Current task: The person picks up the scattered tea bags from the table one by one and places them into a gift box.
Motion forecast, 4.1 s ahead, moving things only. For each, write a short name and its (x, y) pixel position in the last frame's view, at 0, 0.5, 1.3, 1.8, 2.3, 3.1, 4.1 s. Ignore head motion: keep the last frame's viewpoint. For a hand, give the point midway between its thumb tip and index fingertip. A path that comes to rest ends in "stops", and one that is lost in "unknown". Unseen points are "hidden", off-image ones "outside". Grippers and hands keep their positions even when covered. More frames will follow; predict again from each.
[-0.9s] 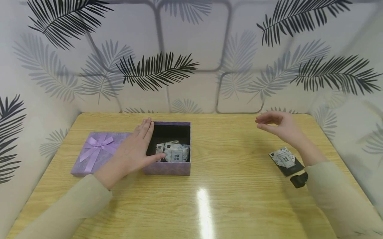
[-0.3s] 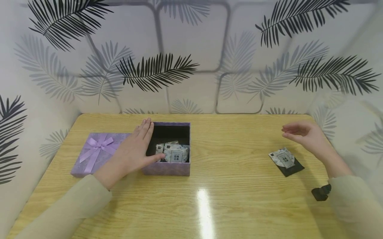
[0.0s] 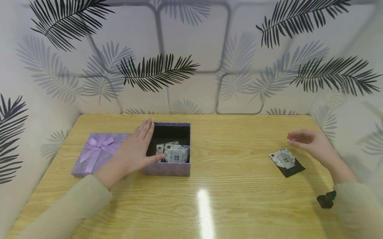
black and white tea bag packet: (287, 162) (287, 162) (287, 162) (287, 162) (286, 162) (283, 153) (256, 129)
right hand: (282, 137) (282, 144) (278, 149) (276, 151) (276, 152) (274, 140) (255, 118)

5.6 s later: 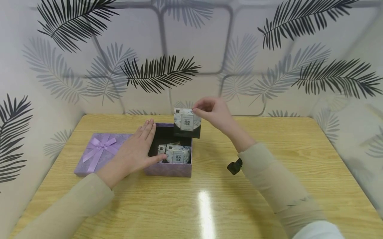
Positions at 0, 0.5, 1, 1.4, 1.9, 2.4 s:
black and white tea bag packet: (187, 123) (175, 133) (173, 147) (174, 150) stops
right hand: (194, 111) (182, 121) (178, 133) (179, 137) (178, 138) (186, 134)

